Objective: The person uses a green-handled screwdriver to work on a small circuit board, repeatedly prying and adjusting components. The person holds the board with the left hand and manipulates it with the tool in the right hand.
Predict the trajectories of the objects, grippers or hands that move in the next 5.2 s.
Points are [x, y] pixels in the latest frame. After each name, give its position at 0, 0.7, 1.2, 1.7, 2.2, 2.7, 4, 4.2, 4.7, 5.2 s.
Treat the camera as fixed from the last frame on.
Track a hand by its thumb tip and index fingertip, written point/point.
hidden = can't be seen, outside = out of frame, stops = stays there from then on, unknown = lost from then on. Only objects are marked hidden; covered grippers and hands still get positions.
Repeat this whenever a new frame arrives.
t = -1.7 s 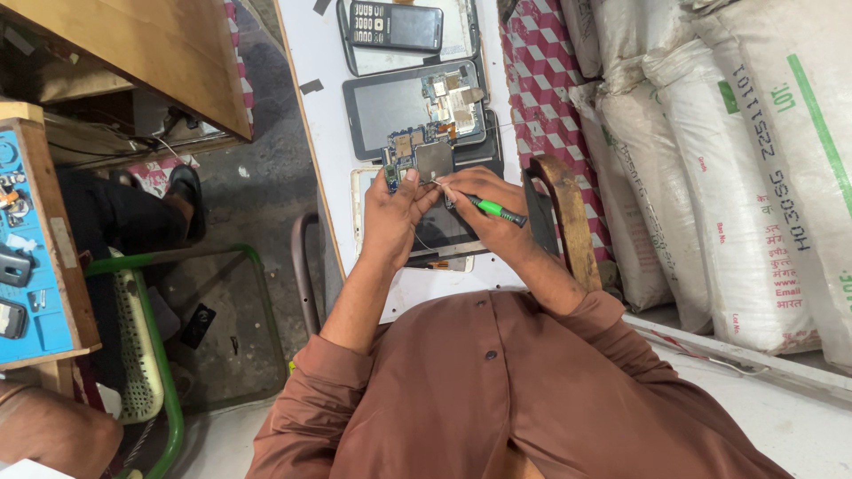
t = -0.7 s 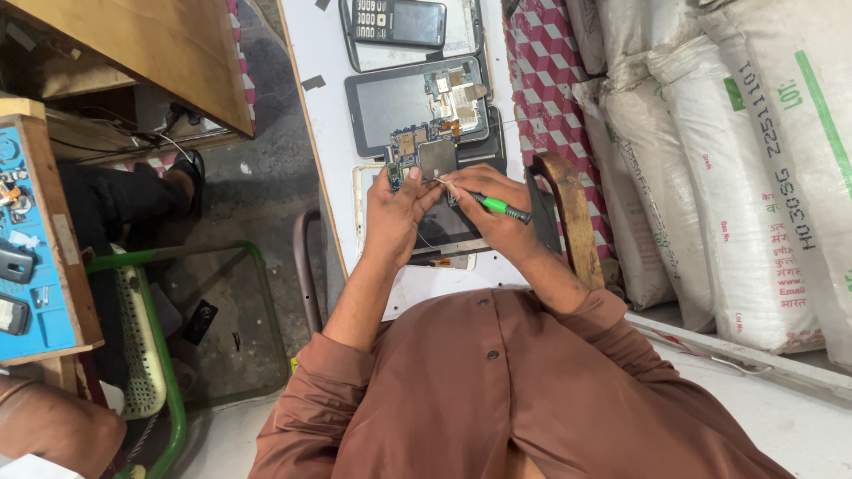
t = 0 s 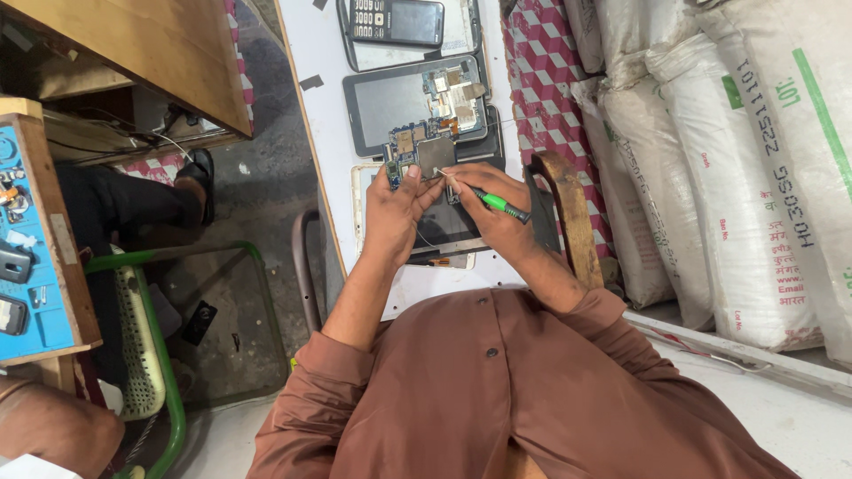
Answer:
blue circuit board with metal shield: [422, 149] [421, 151] [421, 151] [421, 151] [422, 151] [421, 151] [469, 125] [464, 136] [443, 154] [426, 156]
green-handled screwdriver: [489, 198] [489, 201] [490, 199] [490, 199] [490, 200] [491, 199] [526, 174] [523, 179] [516, 196] [494, 206]
left hand: [413, 166]/[423, 156] [412, 166]/[422, 157] [412, 168]/[422, 157] [413, 167]/[421, 158] [412, 167]/[421, 159] [413, 167]/[421, 159] [461, 136]/[468, 122] [453, 149]/[460, 132] [432, 165]/[439, 148] [415, 167]/[417, 150]
right hand: [454, 186]/[451, 177] [455, 188]/[450, 178] [454, 186]/[452, 178] [455, 186]/[452, 177] [455, 188]/[450, 178] [455, 187]/[452, 178] [491, 157]/[488, 153] [491, 167]/[486, 163] [489, 183]/[479, 161] [469, 189]/[462, 175]

